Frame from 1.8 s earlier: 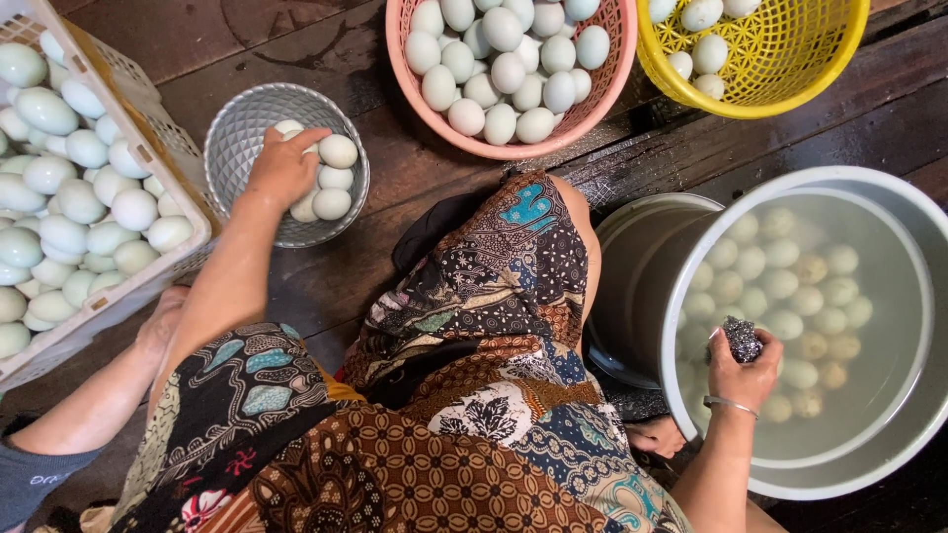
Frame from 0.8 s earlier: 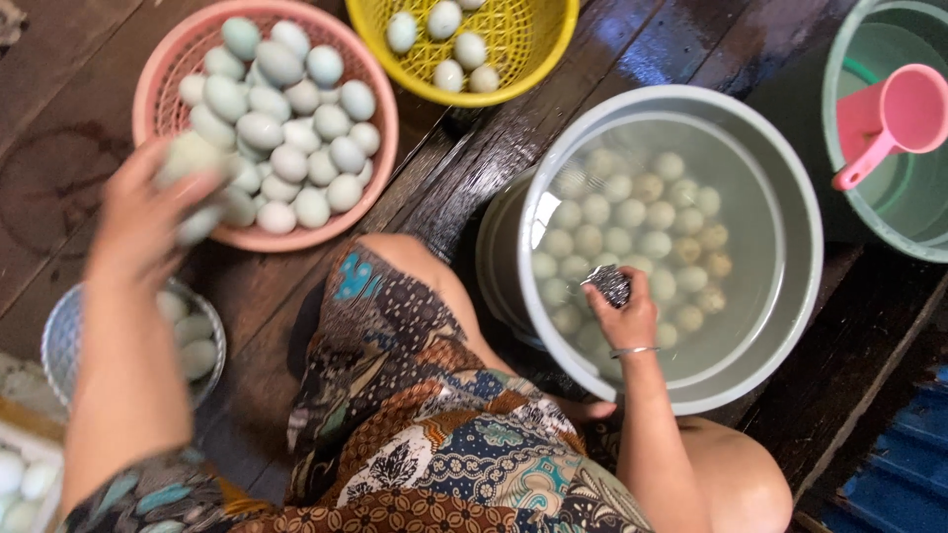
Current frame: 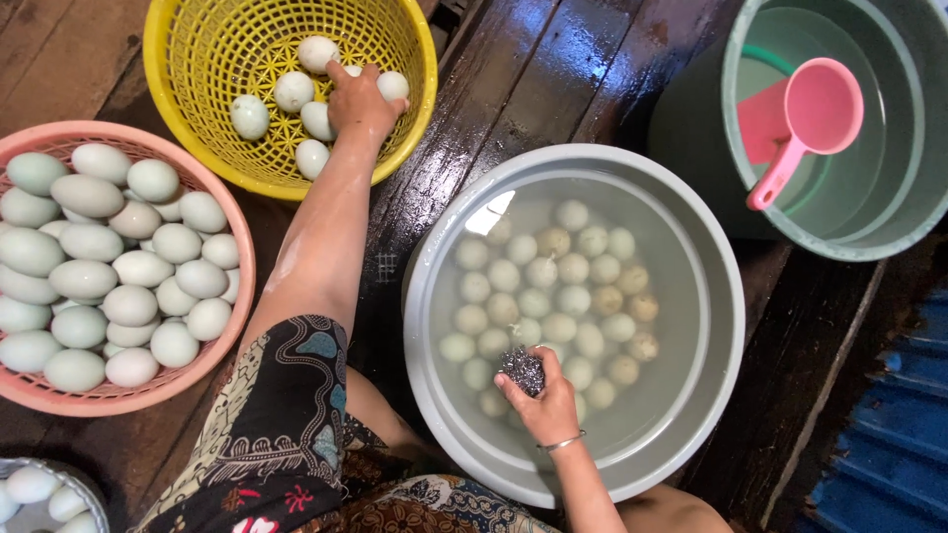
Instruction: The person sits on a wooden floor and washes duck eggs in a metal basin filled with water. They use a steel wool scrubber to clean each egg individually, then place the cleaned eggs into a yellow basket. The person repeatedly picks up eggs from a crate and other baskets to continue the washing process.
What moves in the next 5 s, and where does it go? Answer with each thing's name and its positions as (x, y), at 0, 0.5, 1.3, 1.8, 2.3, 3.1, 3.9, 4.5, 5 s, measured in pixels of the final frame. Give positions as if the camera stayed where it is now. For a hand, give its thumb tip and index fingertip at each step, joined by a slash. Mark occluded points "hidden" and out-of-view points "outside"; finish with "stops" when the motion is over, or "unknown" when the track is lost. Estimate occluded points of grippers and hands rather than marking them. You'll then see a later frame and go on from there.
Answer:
steel wool scrubber: (521, 370) (521, 365) (563, 356) (557, 350) (565, 335) (561, 335) (548, 355) (536, 358) (537, 356)
first handful of duck eggs: (376, 87) (375, 97) (393, 114) stops
second handful of duck eggs: outside outside outside outside (4, 527) (52, 494) (186, 192) (341, 118) (333, 121)
left hand: (406, 102)/(381, 83) (392, 109)/(381, 76) (32, 495)/outside (37, 472)/(15, 453) (56, 478)/(38, 452) (118, 478)/(90, 447) (242, 201)/(199, 146) (373, 148)/(351, 109) (350, 153)/(326, 108)
right hand: (498, 379)/(526, 359) (499, 375)/(527, 351) (542, 360)/(571, 341) (537, 355)/(564, 337) (543, 338)/(569, 318) (538, 343)/(565, 317) (525, 364)/(555, 337) (512, 369)/(540, 345) (514, 367)/(543, 340)

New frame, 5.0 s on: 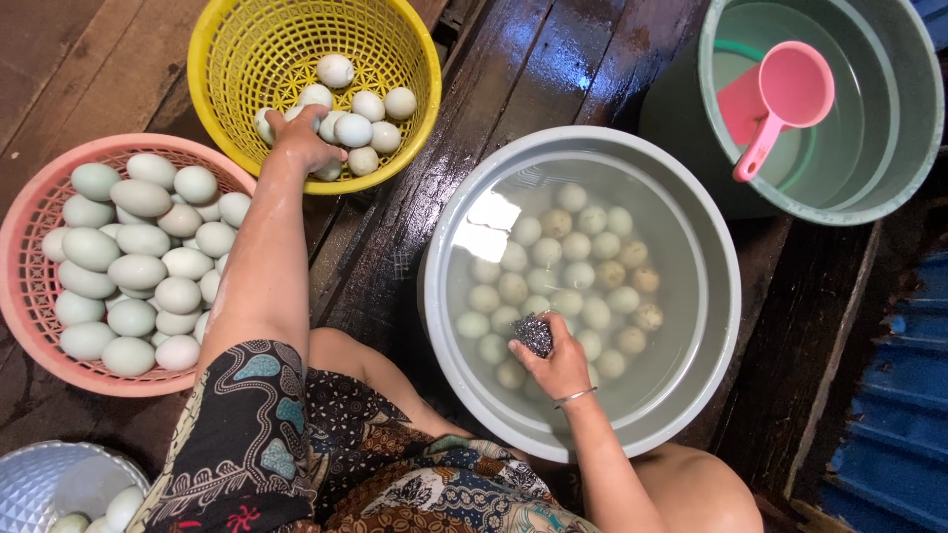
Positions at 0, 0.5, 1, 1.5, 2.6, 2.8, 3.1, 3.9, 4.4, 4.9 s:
steel wool scrubber: (533, 335) (535, 333) (548, 322) (554, 312) (550, 322) (551, 325) (543, 331) (526, 346) stops
second handful of duck eggs: (332, 126) (325, 126) (351, 124) stops
third handful of duck eggs: (104, 517) (104, 517) (104, 517) (104, 523) (88, 486) (85, 484) (4, 432) (320, 88) (311, 83) (310, 84)
left hand: (349, 155)/(325, 116) (328, 154)/(314, 114) (66, 470)/(43, 459) outside/(115, 510) (129, 456)/(88, 476) (116, 455)/(77, 478) (56, 407)/outside (368, 96)/(311, 84) (355, 71)/(310, 79) (327, 71)/(305, 58)
right hand: (512, 346)/(539, 320) (511, 346)/(540, 319) (530, 332)/(551, 304) (533, 322)/(558, 296) (530, 332)/(555, 304) (531, 336)/(556, 309) (524, 343)/(548, 317) (507, 356)/(528, 333) (507, 357)/(529, 332) (513, 352)/(534, 332)

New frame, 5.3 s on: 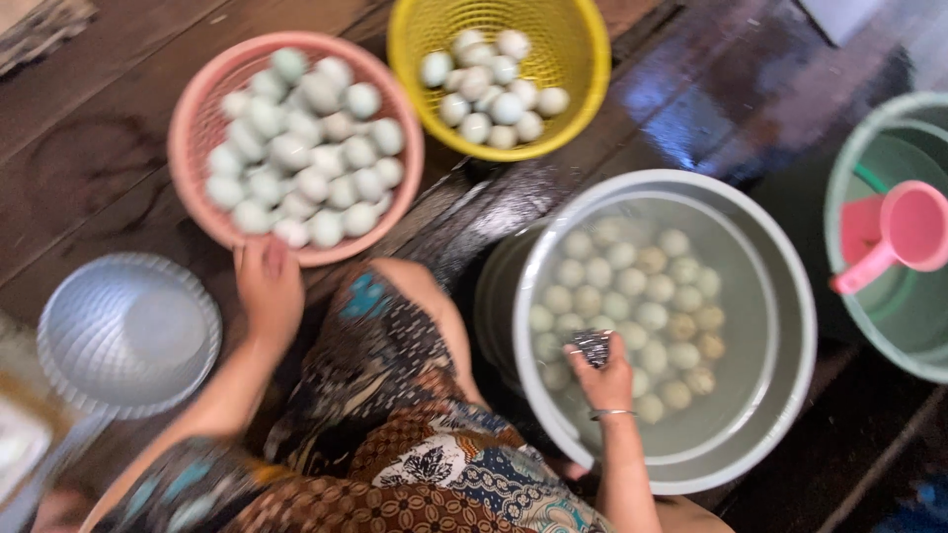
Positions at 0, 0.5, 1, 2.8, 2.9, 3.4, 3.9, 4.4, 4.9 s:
steel wool scrubber: (591, 348) (613, 346) (596, 343) (592, 352) (580, 332) (605, 316) (608, 314) (627, 320) (641, 315)
silver textured bowl: (129, 335) (140, 302) (414, 17) hidden hidden hidden hidden hidden hidden
left hand: (282, 253)/(278, 249) (184, 349)/(195, 347) (402, 74)/(401, 40) unknown
right hand: (567, 348)/(594, 340) (589, 345)/(619, 334) (574, 347)/(606, 330) (571, 350)/(596, 342) (561, 332)/(586, 324) (583, 330)/(612, 316) (593, 323)/(611, 304) (611, 332)/(626, 320) (641, 298)/(648, 299)

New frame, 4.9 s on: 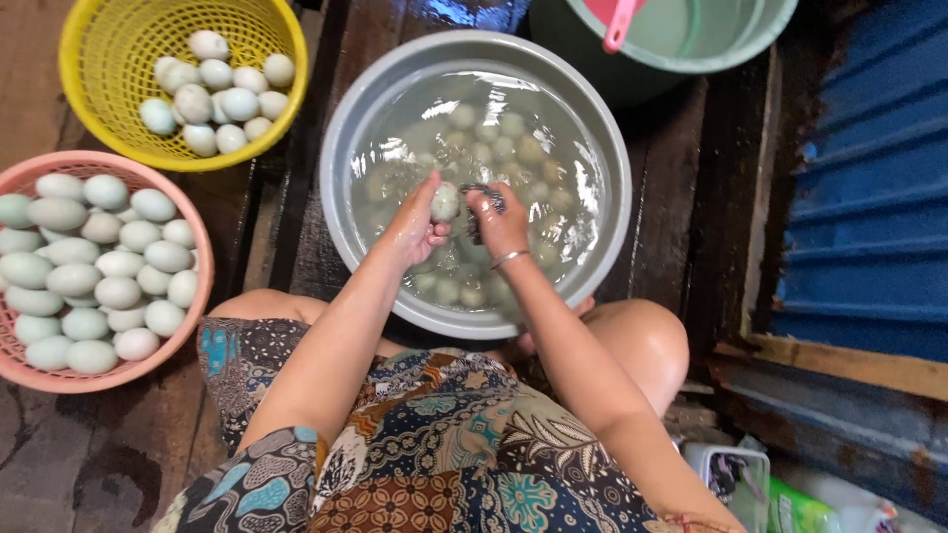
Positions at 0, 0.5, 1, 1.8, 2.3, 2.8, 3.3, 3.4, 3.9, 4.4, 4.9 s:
steel wool scrubber: (481, 207) (473, 210) (455, 232) (493, 214) (459, 222) (486, 196) (475, 206) (485, 193) (453, 224) (483, 196) (478, 199)
single pale green duck egg: (443, 201) (452, 223) (443, 237) (454, 226) (445, 234) (463, 240) (455, 242) (466, 244) (464, 241) stops
left hand: (438, 171)/(450, 184) (453, 205)/(461, 206) (452, 213)/(457, 215) (445, 199)/(463, 217) (447, 208)/(453, 207) (454, 210)/(461, 217) (449, 214)/(458, 207) (461, 212)/(473, 218) (435, 202)/(454, 204) (454, 208)/(462, 214) (446, 212)/(459, 216)
right hand: (465, 196)/(481, 190) (457, 209)/(471, 189) (455, 215)/(465, 201) (477, 223)/(496, 207) (459, 208)/(475, 195) (467, 199)/(485, 183) (454, 210)/(478, 189) (470, 194)/(491, 178) (441, 221)/(461, 197) (460, 204)/(475, 185) (459, 205)/(478, 186)

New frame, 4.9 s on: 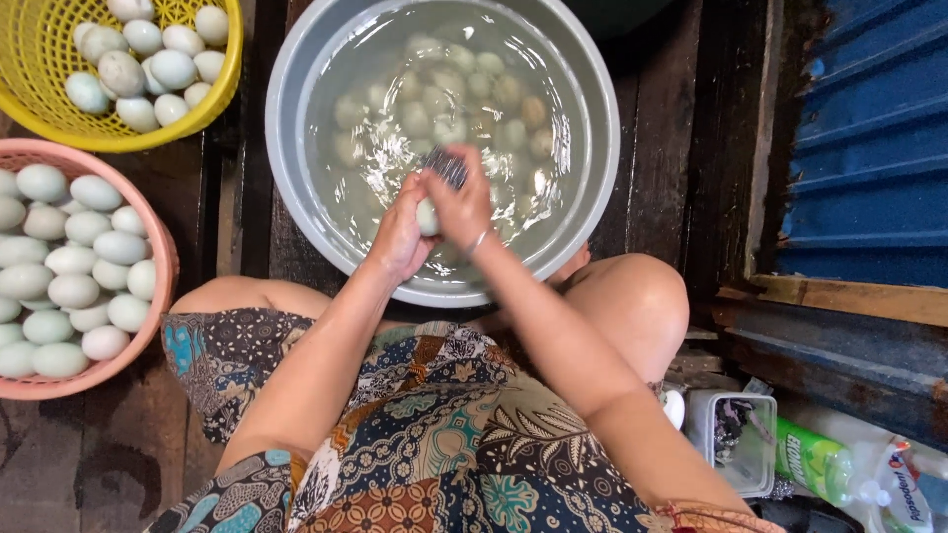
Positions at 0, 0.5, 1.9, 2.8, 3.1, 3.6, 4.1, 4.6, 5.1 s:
steel wool scrubber: (446, 169) (440, 186) (483, 151) (461, 173) (453, 191) (469, 189) (483, 177) (441, 191) (458, 178)
single pale green duck egg: (428, 216) (413, 198) (455, 199) (450, 189) (452, 194) (454, 202) (426, 200) (419, 220) (428, 220)
left hand: (413, 187)/(427, 189) (394, 173)/(407, 186) (438, 171)/(448, 174) (429, 163)/(445, 169) (435, 162)/(446, 167) (443, 173)/(457, 180) (413, 175)/(432, 175) (411, 186)/(423, 192) (415, 187)/(434, 202)
right hand: (425, 177)/(444, 154) (426, 186)/(442, 159) (457, 155)/(481, 135) (436, 175)/(461, 156) (436, 188)/(461, 167) (445, 185)/(473, 166) (454, 180)/(480, 170) (416, 194)/(443, 169) (432, 181)/(465, 166)

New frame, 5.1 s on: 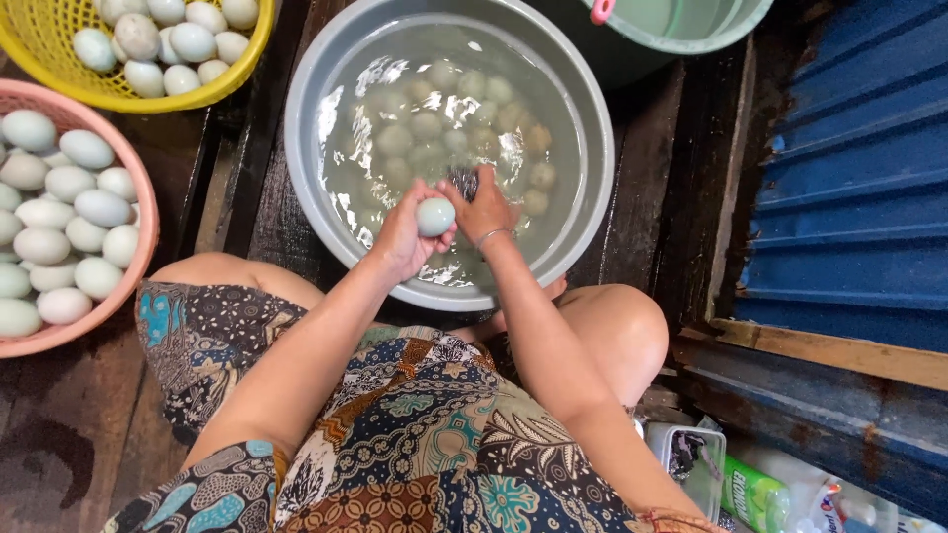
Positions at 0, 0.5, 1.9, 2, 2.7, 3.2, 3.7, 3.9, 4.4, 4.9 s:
steel wool scrubber: (464, 182) (471, 171) (473, 170) (475, 171) (457, 189) (462, 181) (469, 193) (460, 190) (458, 179) (439, 195)
left hand: (428, 183)/(444, 199) (428, 180)/(438, 189) (434, 188)/(449, 195) (435, 185)/(452, 192) (418, 183)/(430, 195) (423, 178)/(435, 195) (421, 176)/(436, 189) (409, 175)/(420, 189) (429, 181)/(432, 194) (421, 185)/(431, 180)
right hand: (440, 181)/(471, 172) (448, 174)/(469, 164) (450, 176)/(478, 159) (455, 173)/(484, 158) (431, 189)/(454, 174) (441, 183)/(463, 166) (452, 203)/(473, 174) (437, 188)/(460, 171) (437, 182)/(461, 167) (416, 199)/(443, 173)

